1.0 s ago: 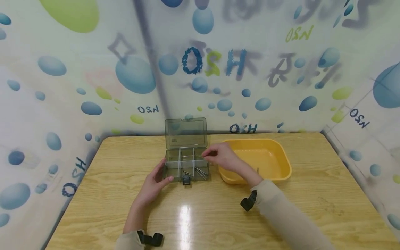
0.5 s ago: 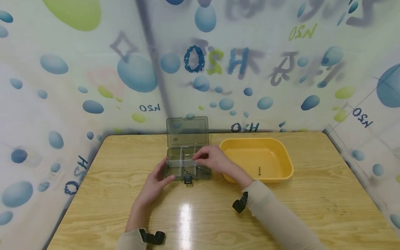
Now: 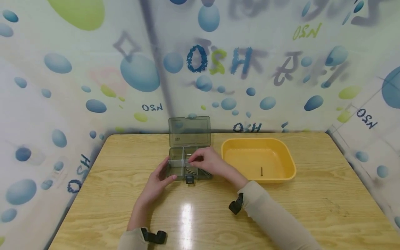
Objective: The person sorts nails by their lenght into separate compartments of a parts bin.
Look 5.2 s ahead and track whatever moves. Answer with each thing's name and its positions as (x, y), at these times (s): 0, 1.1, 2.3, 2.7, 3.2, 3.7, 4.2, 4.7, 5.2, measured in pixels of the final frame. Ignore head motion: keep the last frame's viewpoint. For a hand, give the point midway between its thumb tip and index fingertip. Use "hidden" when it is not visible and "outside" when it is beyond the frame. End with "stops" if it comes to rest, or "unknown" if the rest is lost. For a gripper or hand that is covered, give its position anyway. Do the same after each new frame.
small metal nail: (262, 172) (262, 172) (262, 172) (262, 172) (257, 171) (254, 170) (245, 165) (229, 159) (216, 159)
right hand: (186, 164) (199, 163) (251, 164) (256, 170) (254, 171) (251, 172) (242, 166) (226, 161) (214, 161)

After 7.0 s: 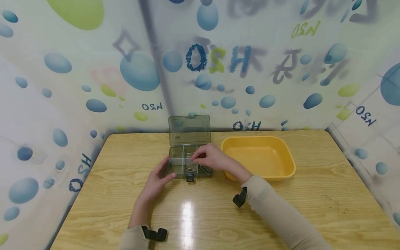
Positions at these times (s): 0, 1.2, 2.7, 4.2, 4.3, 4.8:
left hand: (169, 165) (164, 128) (167, 128) (175, 161) (176, 162) (176, 167)
right hand: (189, 161) (209, 126) (204, 122) (194, 164) stops

